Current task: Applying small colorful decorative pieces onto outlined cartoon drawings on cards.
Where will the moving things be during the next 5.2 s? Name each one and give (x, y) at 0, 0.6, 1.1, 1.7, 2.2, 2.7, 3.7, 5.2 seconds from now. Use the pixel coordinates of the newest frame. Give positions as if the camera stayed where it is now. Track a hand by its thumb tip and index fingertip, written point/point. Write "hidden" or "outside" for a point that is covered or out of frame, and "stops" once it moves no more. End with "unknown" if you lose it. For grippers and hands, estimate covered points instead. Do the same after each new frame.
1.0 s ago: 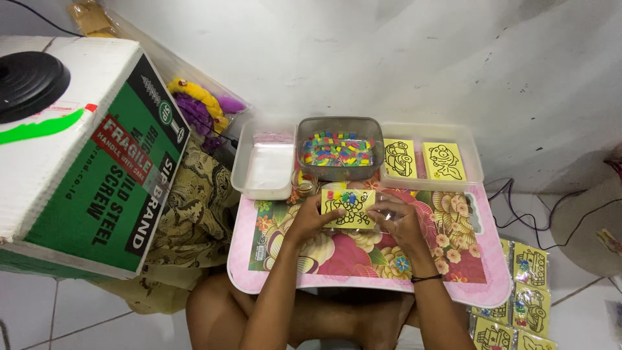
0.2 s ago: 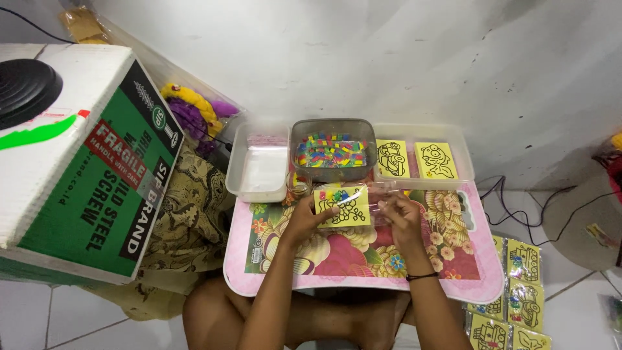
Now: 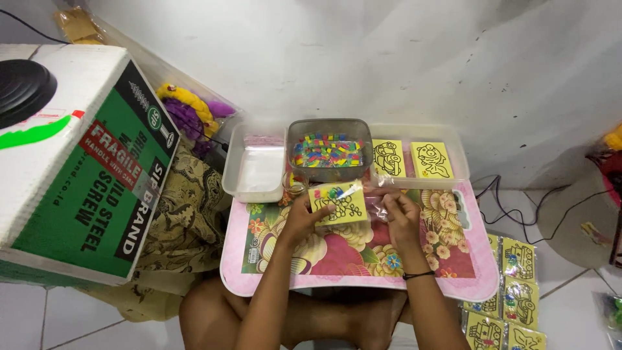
yellow cartoon card with colorful pieces in a clear plastic sleeve: (338, 203) (358, 200) (356, 221) (352, 218) (354, 215) (351, 213) (346, 206) (347, 204)
left hand: (334, 208)/(332, 201) (353, 208)/(351, 203) (343, 202)/(326, 195) (339, 200)/(327, 198) (339, 199)/(328, 198) (336, 197)/(329, 195) (350, 210)/(336, 178) (355, 207)/(336, 178)
right hand: (385, 199)/(383, 199) (378, 201)/(407, 171) (369, 207)/(391, 173) (363, 210)/(381, 175) (357, 218)/(377, 173) (363, 214)/(373, 178) (356, 224)/(364, 179) (354, 226)/(361, 180)

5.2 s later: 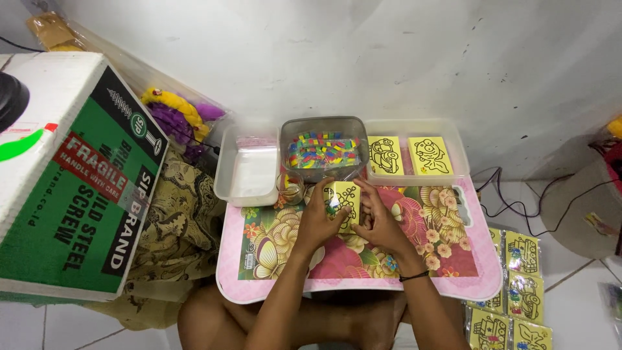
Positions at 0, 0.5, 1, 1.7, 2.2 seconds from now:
yellow cartoon card with colorful pieces in a clear plastic sleeve: (342, 206) (345, 214) (350, 219) (352, 222) (374, 212)
left hand: (350, 209)/(331, 180) (328, 197)/(327, 183) (328, 199)/(330, 191) (331, 197)/(332, 199) (336, 201)/(336, 201)
right hand: (351, 228)/(356, 181) (358, 211)/(360, 182) (368, 203)/(366, 198) (368, 207)/(367, 201) (390, 198)/(390, 196)

